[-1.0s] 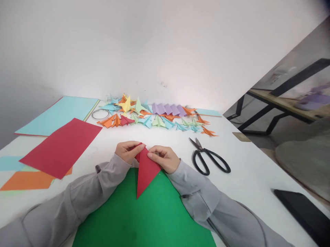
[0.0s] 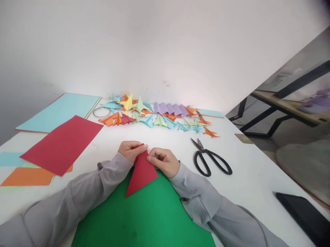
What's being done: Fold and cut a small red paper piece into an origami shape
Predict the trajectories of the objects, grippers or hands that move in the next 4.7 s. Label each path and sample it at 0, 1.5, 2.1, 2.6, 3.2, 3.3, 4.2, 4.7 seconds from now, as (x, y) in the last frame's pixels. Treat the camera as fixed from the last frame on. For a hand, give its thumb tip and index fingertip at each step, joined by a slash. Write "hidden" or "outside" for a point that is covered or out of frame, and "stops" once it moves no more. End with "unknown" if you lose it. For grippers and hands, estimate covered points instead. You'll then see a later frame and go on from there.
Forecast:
small folded red paper: (142, 172) (142, 173) (142, 173) (133, 153) (142, 159) (144, 166) (144, 174) (142, 175)
left hand: (149, 146)/(146, 153) (148, 143)/(146, 150) (148, 144)/(147, 148) (129, 129)/(126, 133) (151, 148)/(143, 138) (152, 151)/(144, 140) (155, 165)/(153, 147) (154, 167)/(155, 148)
right hand: (145, 158)/(149, 162) (146, 150)/(148, 160) (147, 155)/(149, 159) (150, 157)/(150, 160) (149, 150)/(151, 156) (150, 149)/(152, 153) (151, 152)/(153, 155) (152, 151)/(153, 155)

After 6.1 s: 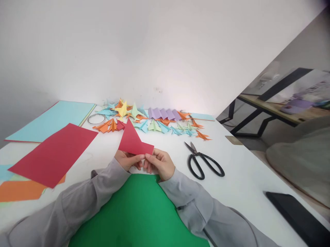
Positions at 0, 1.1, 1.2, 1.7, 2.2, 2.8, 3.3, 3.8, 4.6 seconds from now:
small folded red paper: (133, 142) (143, 147) (143, 147) (141, 149) (142, 144) (138, 142) (140, 144) (132, 147) (128, 146)
left hand: (146, 154)/(143, 159) (138, 144)/(131, 149) (136, 142)/(130, 150) (130, 142)/(129, 149) (139, 145)/(136, 153) (138, 144)/(135, 157) (129, 137)/(128, 148) (140, 163)/(141, 149) (140, 149)/(136, 139)
right hand: (145, 153)/(145, 159) (138, 167)/(142, 172) (138, 167)/(142, 172) (137, 169)/(142, 174) (139, 164)/(142, 170) (141, 158)/(149, 178) (144, 156)/(151, 175) (145, 157)/(157, 173) (198, 158)/(203, 151)

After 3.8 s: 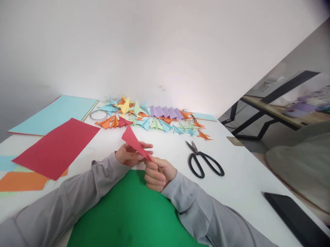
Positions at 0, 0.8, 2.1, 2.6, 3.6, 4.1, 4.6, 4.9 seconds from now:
small folded red paper: (134, 143) (130, 142) (128, 137) (129, 136) (133, 143) (136, 146) stops
black-handled scissors: (198, 154) (197, 155) (160, 160) (157, 169) (160, 170) stops
left hand: (142, 159)/(143, 145) (142, 145)/(138, 136) (140, 140)/(136, 143) (138, 139)/(135, 142) (147, 147)/(145, 150) (152, 152)/(147, 156) (150, 157)/(151, 157) (149, 157)/(150, 159)
right hand: (146, 153)/(158, 169) (199, 157)/(204, 150) (181, 165)/(158, 153) (174, 161)/(146, 163) (172, 158)/(145, 164) (163, 164)/(146, 184) (173, 161)/(149, 171) (174, 161)/(146, 169)

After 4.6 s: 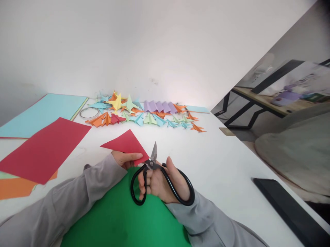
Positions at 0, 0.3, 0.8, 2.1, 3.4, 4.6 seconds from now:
small folded red paper: (128, 145) (127, 146) (125, 143) (124, 144) (123, 144) (121, 141)
left hand: (143, 153)/(144, 153) (142, 154)/(143, 155) (139, 152)/(142, 150) (139, 154)/(143, 153) (138, 154)/(140, 150) (136, 149)/(136, 149)
right hand: (166, 155)/(142, 167) (166, 156)/(139, 166) (165, 157)/(141, 157) (168, 154)/(138, 156) (173, 153)/(141, 169) (174, 151)/(140, 152)

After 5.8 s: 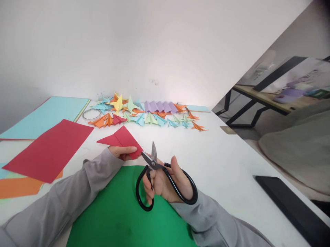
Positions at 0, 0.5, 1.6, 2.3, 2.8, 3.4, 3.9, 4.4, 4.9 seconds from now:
small folded red paper: (123, 140) (127, 143) (125, 142) (124, 141) (124, 141) (124, 141) (128, 139) (127, 139) (129, 141)
left hand: (139, 148)/(139, 147) (141, 154)/(144, 155) (141, 151)/(139, 151) (140, 151)/(138, 151) (140, 151)/(138, 152) (140, 151)/(138, 152) (138, 147)/(138, 143) (138, 147)/(137, 144) (140, 148)/(140, 144)
right hand: (169, 153)/(140, 153) (172, 153)/(140, 157) (170, 156)/(140, 164) (170, 158)/(142, 167) (169, 158)/(142, 167) (168, 158)/(142, 167) (163, 161)/(142, 165) (170, 156)/(135, 162) (170, 155)/(135, 163)

